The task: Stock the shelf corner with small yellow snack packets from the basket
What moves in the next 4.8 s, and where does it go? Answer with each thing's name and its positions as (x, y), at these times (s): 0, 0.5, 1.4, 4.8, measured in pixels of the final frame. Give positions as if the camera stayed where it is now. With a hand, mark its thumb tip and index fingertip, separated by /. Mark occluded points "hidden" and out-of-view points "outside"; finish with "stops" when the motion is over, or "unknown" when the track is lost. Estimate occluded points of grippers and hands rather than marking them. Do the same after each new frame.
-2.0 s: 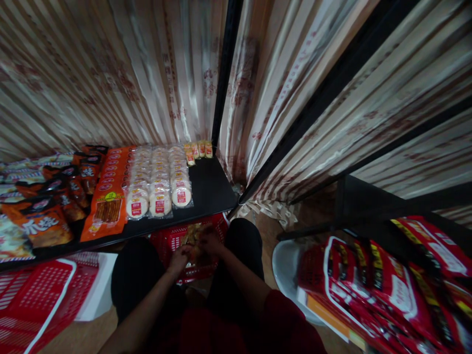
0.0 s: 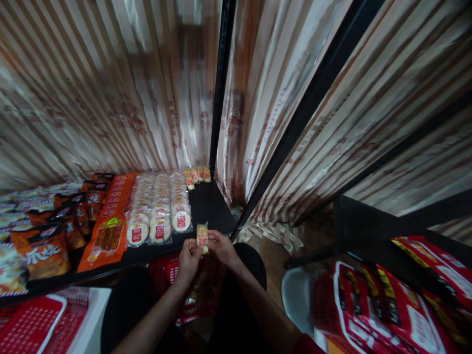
small yellow snack packet: (202, 238) (205, 227) (206, 212) (198, 182)
left hand: (203, 244)/(198, 243) (202, 237)/(204, 232) (204, 219)/(204, 216) (201, 190)/(199, 186)
right hand: (204, 242)/(204, 235) (210, 231)/(207, 223) (211, 219)/(210, 215) (202, 189)/(201, 185)

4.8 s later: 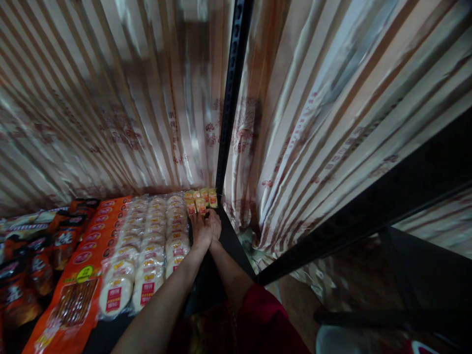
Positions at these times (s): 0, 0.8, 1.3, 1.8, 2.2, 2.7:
left hand: (204, 221)/(202, 214) (206, 220)/(208, 213) (208, 227)/(214, 218) (215, 237)/(220, 227) (211, 249)/(212, 245) (213, 272)/(215, 267)
right hand: (206, 219)/(205, 213) (208, 219)/(204, 213) (208, 224)/(203, 218) (210, 234)/(205, 229) (212, 246)/(206, 241) (212, 267)/(206, 262)

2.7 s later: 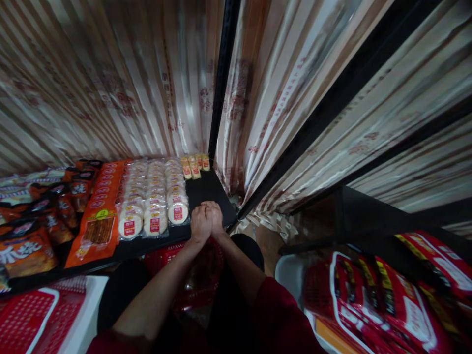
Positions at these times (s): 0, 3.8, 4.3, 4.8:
left hand: (206, 210)/(208, 209) (188, 268)/(197, 266) (183, 259)/(188, 263) (187, 254)/(191, 254)

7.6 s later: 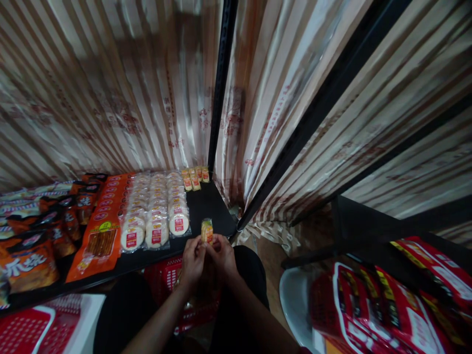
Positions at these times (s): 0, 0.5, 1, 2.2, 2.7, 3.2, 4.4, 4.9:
small yellow snack packet: (207, 232) (208, 220) (208, 213) (209, 189) (207, 182) (206, 179) stops
left hand: (203, 244)/(203, 237) (203, 233)/(204, 227) (205, 225)/(204, 218) (207, 197)/(205, 194) (207, 193)/(205, 188) (206, 190)/(203, 186) (207, 191)/(208, 185) (209, 189)/(211, 182)
right hand: (207, 243)/(210, 241) (208, 231)/(208, 226) (211, 223)/(210, 217) (211, 199)/(211, 195) (210, 194)/(209, 188) (208, 191)/(208, 185) (205, 191)/(203, 183) (204, 194)/(202, 184)

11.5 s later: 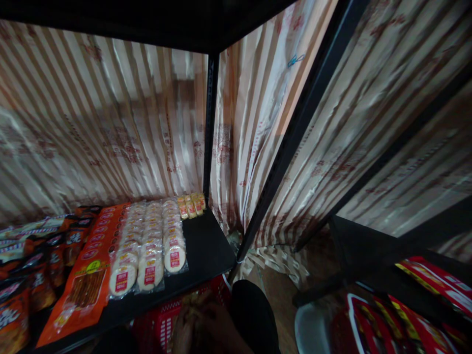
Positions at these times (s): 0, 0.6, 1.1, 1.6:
small yellow snack packet: (197, 313) (202, 309) (206, 305) (207, 304)
right hand: (198, 317)/(194, 315) (210, 299)/(204, 301) (212, 288)/(207, 297) (215, 286)/(210, 295)

